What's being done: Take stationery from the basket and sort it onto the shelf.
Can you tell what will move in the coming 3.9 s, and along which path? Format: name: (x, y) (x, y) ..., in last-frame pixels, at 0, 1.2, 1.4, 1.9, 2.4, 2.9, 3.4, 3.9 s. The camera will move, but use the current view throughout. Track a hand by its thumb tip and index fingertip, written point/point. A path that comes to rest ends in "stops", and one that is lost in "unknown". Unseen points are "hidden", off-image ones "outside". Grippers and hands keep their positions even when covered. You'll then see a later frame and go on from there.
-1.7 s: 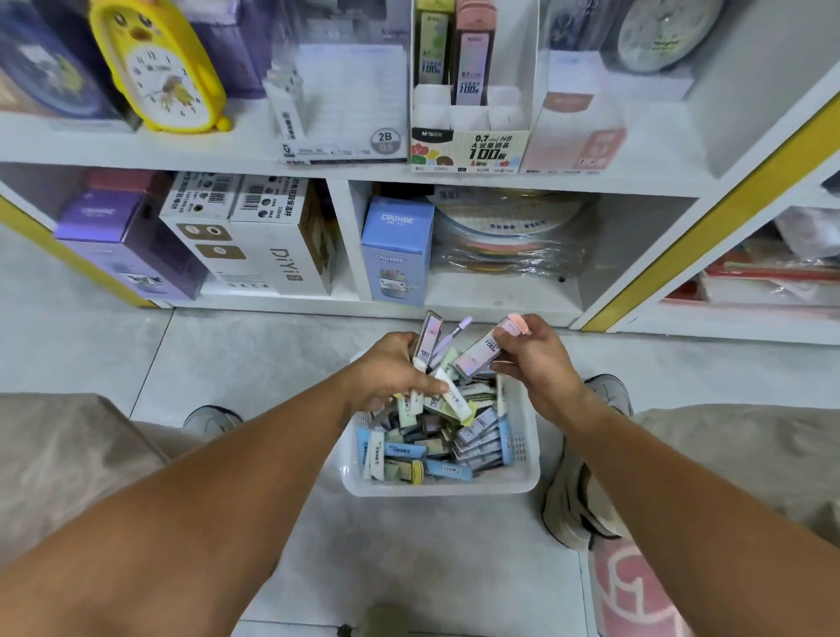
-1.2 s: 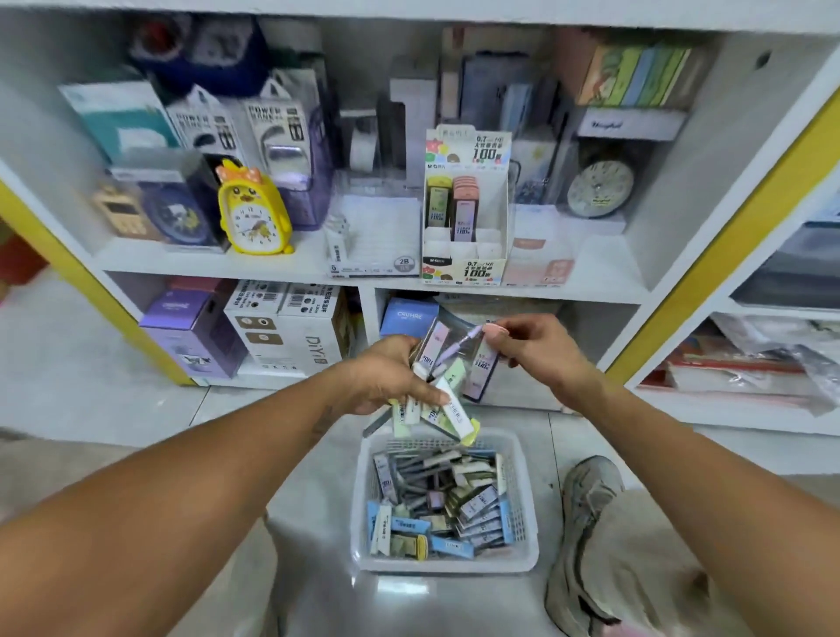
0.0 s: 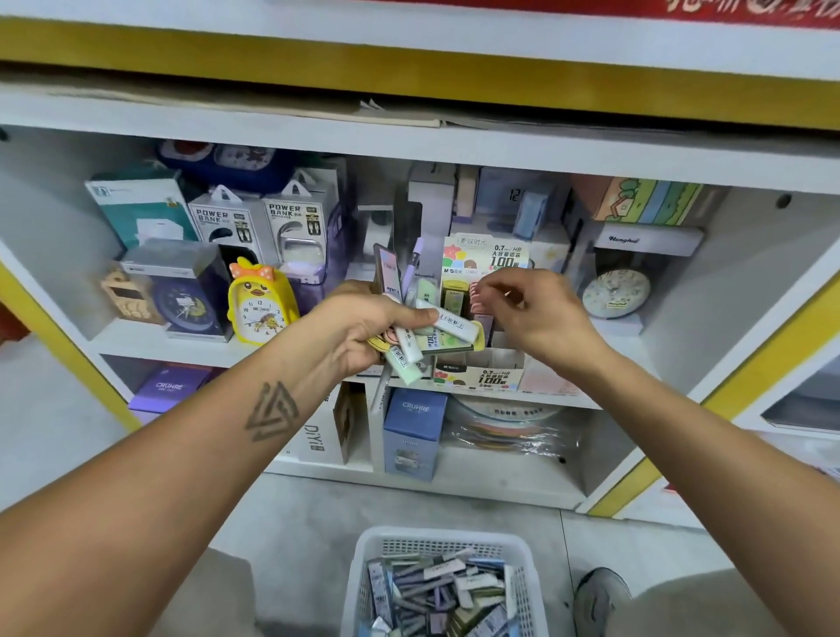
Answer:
first bunch of lead cases and pencils: (409, 319) (292, 290) (278, 292) (260, 293) (256, 298) (262, 301) (299, 299) (386, 299)
white lead case: (451, 323) (388, 281) (391, 294) (370, 289) (350, 311) (348, 324) hidden hidden
yellow-capped lead case: (453, 340) (334, 295) (322, 300) (305, 296) (306, 300) (309, 303) (346, 300) (443, 296)
pale green lead case: (427, 294) (299, 263) (285, 266) (267, 264) (266, 268) (269, 271) (308, 268) (393, 265)
purple mechanical pencil: (413, 267) (274, 239) (260, 242) (239, 240) (239, 249) (243, 251) (285, 250) (369, 246)
pink-capped lead case: (388, 273) (252, 248) (236, 251) (219, 250) (218, 255) (222, 258) (264, 254) (351, 258)
white lead case: (408, 344) (296, 313) (284, 317) (268, 314) (268, 318) (271, 321) (309, 318) (394, 309)
pale green lead case: (403, 366) (298, 335) (285, 339) (271, 336) (271, 340) (274, 343) (310, 340) (402, 332)
left hand: (439, 329)/(420, 308) (314, 302)/(310, 291) (302, 304)/(295, 289) (286, 300)/(266, 278) (287, 304)/(275, 288) (290, 309)/(273, 289) (327, 305)/(323, 295) (411, 298)/(409, 292)
right hand: (483, 290)/(477, 300) (382, 295)/(391, 286) (373, 282)/(379, 288) (374, 281)/(372, 266) (371, 302)/(356, 299) (372, 311)/(355, 308) (371, 282)/(367, 279) (481, 278)/(477, 274)

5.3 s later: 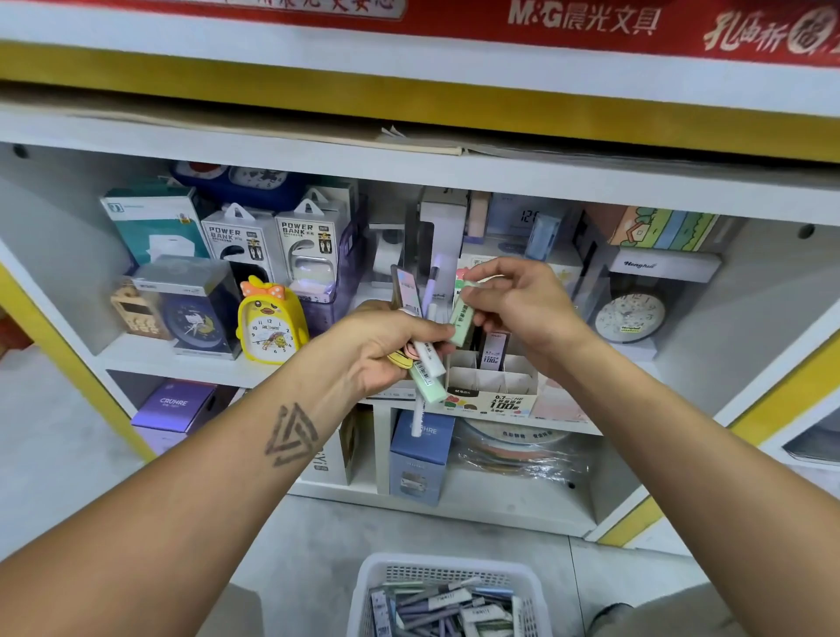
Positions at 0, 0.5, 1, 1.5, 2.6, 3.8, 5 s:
first bunch of lead cases and pencils: (420, 339) (379, 334) (325, 329) (315, 338) (404, 365) (405, 363) (477, 350)
pale green lead case: (461, 313) (454, 310) (394, 349) (383, 365) hidden hidden hidden
purple mechanical pencil: (429, 292) (384, 275) (322, 269) (306, 279) (505, 307) (530, 371) (579, 312)
grey mechanical pencil: (419, 414) (379, 405) hidden hidden hidden hidden (469, 419)
pink-capped lead case: (407, 293) (363, 287) (303, 277) (298, 284) (406, 308) (403, 307) (475, 296)
white lead case: (429, 357) (388, 347) (333, 333) (325, 344) (413, 371) (415, 368) (483, 358)
yellow-capped lead case: hidden hidden hidden hidden (381, 373) (383, 372) (452, 363)
pale green lead case: (429, 385) (388, 373) (334, 362) (324, 374) (403, 401) (407, 399) (476, 389)
left hand: (453, 342)/(445, 322) (404, 330)/(400, 316) (342, 319)/(343, 312) (331, 332)/(334, 324) (424, 360)/(426, 348) (428, 355)/(428, 344) (504, 346)/(504, 328)
right hand: (464, 297)/(466, 287) (471, 290)/(466, 280) (405, 333)/(395, 329) (390, 348)/(382, 349) (525, 264)/(522, 256) (551, 305)/(549, 297) (579, 296)/(576, 299)

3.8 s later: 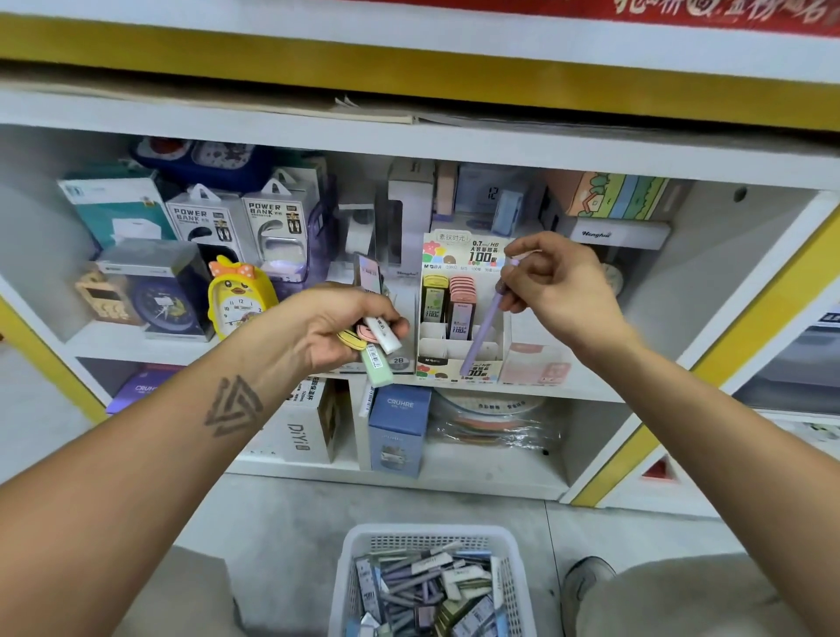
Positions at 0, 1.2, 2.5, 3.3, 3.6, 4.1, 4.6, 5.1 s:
first bunch of lead cases and pencils: (373, 331) (441, 316) (468, 341) (443, 314) (457, 323) (470, 339) (463, 341) (461, 342)
purple mechanical pencil: (484, 326) (533, 274) (541, 274) stops
grey mechanical pencil: hidden (445, 375) (466, 404) (485, 316) (540, 297) (562, 278) (532, 288) (535, 289)
pink-capped lead case: (369, 277) (438, 264) (471, 286) (428, 258) (450, 268) (467, 285) stops
white lead case: (383, 335) (448, 323) (475, 351) (452, 317) (468, 330) (478, 346) (471, 348) (469, 348)
yellow-capped lead case: (352, 340) (419, 329) (444, 353) (425, 328) (438, 339) (451, 352) (443, 353) (441, 354)
pale green lead case: (377, 365) (442, 353) (465, 382) (453, 350) (465, 363) (475, 380) (466, 381) (463, 381)
left hand: (395, 323)/(394, 312) (466, 310)/(468, 295) (495, 336)/(498, 322) (473, 303)/(471, 286) (493, 319)/(489, 303) (495, 331)/(494, 310) (487, 336)/(489, 312) (486, 335)/(488, 312)
right hand: (510, 270)/(508, 263) (539, 264)/(537, 267) (518, 294)/(519, 305) (490, 344)/(479, 290) (535, 320)/(526, 230) (560, 259)/(573, 240) (539, 268)/(551, 263) (542, 270)/(553, 263)

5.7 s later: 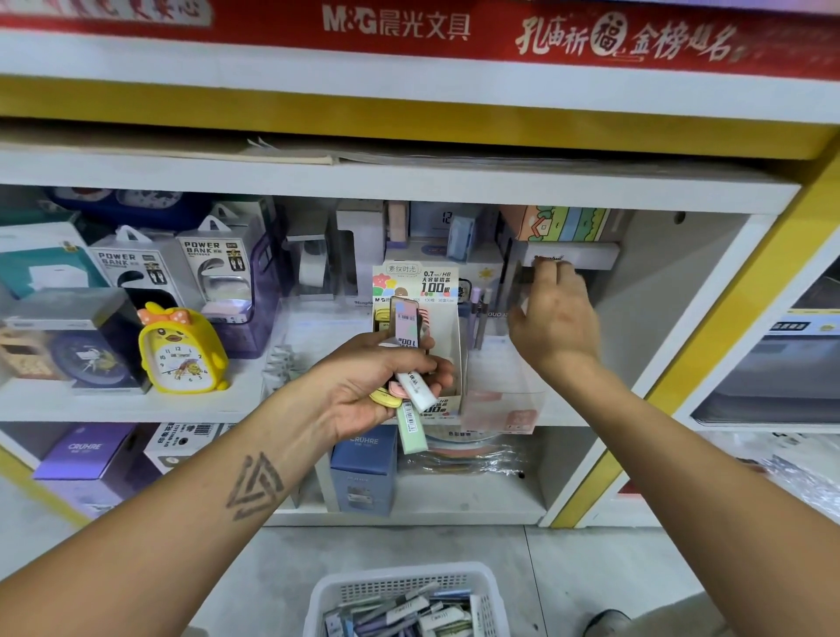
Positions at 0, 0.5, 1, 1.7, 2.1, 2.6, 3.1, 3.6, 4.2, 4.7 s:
first bunch of lead cases and pencils: (409, 382) (409, 394) (375, 393) (308, 366) (331, 378) (364, 375) (373, 368) (352, 369) (224, 351) (207, 364)
pink-capped lead case: (406, 323) (413, 331) (431, 324) (376, 345) (430, 317) (413, 340) (413, 347) stops
white lead case: (417, 390) (415, 396) (375, 386) (303, 352) (329, 367) (372, 362) (399, 344) (398, 332) (329, 336) (301, 338)
yellow-capped lead case: (386, 398) (388, 406) (372, 359) (297, 317) (324, 353) (364, 344) (376, 347) (357, 348) (223, 331) (207, 344)
pale green lead case: hidden hidden hidden hidden hidden hidden (362, 325) (339, 327) hidden hidden
pale green lead case: (411, 427) (409, 440) (377, 437) (321, 406) (339, 421) (365, 420) (371, 419) (353, 416) (237, 393) (217, 410)
left hand: (437, 375)/(439, 349) (452, 382)/(449, 364) (414, 366)/(422, 361) (343, 338)/(323, 321) (357, 323)/(356, 342) (379, 348)/(397, 348) (388, 340)/(403, 341) (368, 346)/(372, 338) (236, 329)/(243, 322) (218, 343)/(229, 334)
right hand: (527, 308)/(537, 283) (470, 304)/(474, 295) (435, 305)/(438, 304) (401, 363)/(399, 342) (447, 290)/(440, 276) (418, 333)/(412, 331) (417, 327)/(417, 316) (422, 331)/(418, 315) (348, 321)/(343, 309) (318, 315)/(312, 308)

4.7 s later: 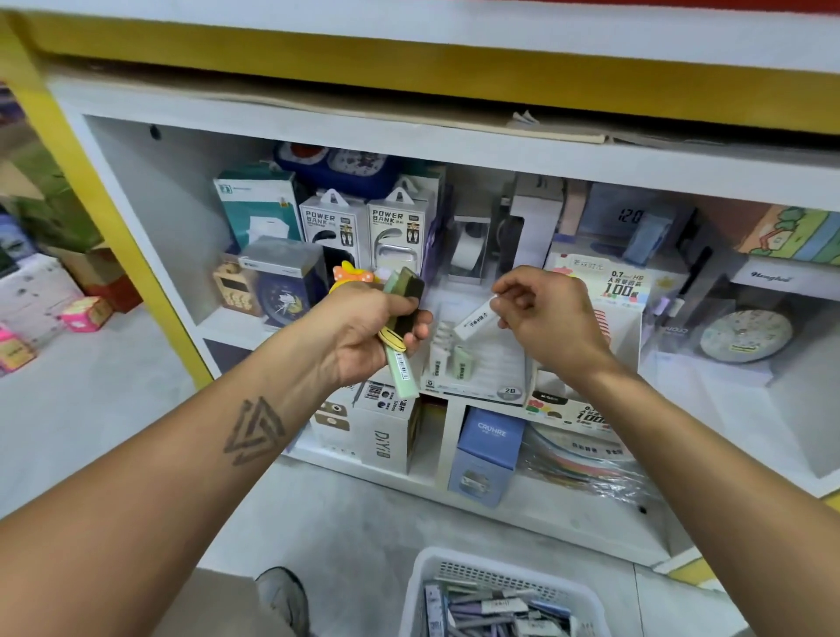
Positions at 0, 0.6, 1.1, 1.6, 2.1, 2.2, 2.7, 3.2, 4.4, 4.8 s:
first bunch of lead cases and pencils: (399, 328) (390, 341) (393, 346) (444, 353) (489, 367) (486, 369) (483, 364) (491, 390) hidden hidden
white lead case: (478, 319) (451, 322) (444, 326) hidden hidden hidden hidden hidden hidden hidden
yellow-capped lead case: (402, 310) (396, 321) (403, 327) (479, 326) (595, 298) (591, 301) (558, 327) hidden hidden hidden
pale green lead case: hidden hidden hidden (461, 301) (499, 323) (495, 326) (498, 322) (526, 330) (469, 347) (465, 344)
pale green lead case: (402, 373) (393, 385) (394, 391) (432, 398) (474, 396) (471, 398) (464, 403) (481, 401) (425, 338) (430, 336)
left hand: (412, 311)/(421, 303) (406, 322)/(413, 313) (413, 324)/(420, 318) (478, 307)/(486, 324) (516, 307)/(529, 324) (512, 311)/(522, 327) (518, 314)/(526, 328) (526, 329)/(553, 344) (427, 325)/(422, 312) (439, 321)/(431, 309)
right hand: (499, 300)/(495, 292) (465, 307)/(460, 307) (466, 317)/(443, 309) (514, 305)/(495, 298) (594, 312)/(616, 252) (602, 302)/(617, 251) (582, 304)/(568, 288) (546, 289)/(541, 302) (480, 335)/(474, 333) (478, 333)/(466, 331)

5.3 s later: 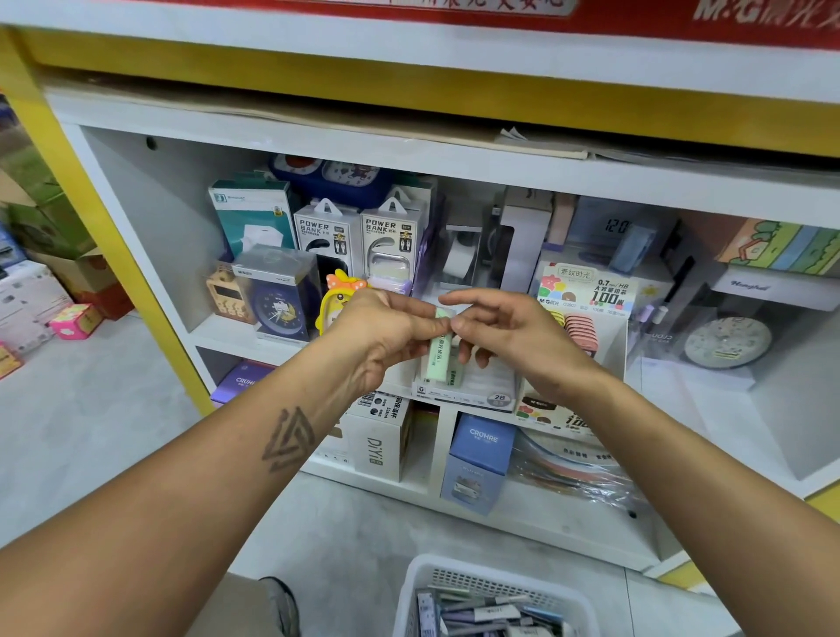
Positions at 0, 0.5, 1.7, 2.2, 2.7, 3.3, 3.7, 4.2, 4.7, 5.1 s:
pale green lead case: (440, 345) (472, 335) hidden (451, 339) hidden hidden hidden hidden hidden hidden
second bunch of assorted lead cases: hidden hidden hidden outside outside outside outside (464, 633) outside outside
left hand: (452, 330)/(441, 319) (413, 369)/(452, 327) (434, 392)/(453, 366) outside/(462, 630) outside outside outside/(456, 636) outside/(468, 605) (481, 634)/outside outside
right hand: (455, 326)/(444, 307) (489, 321)/(486, 314) (498, 382)/(472, 375) outside outside outside outside/(520, 619) outside outside outside

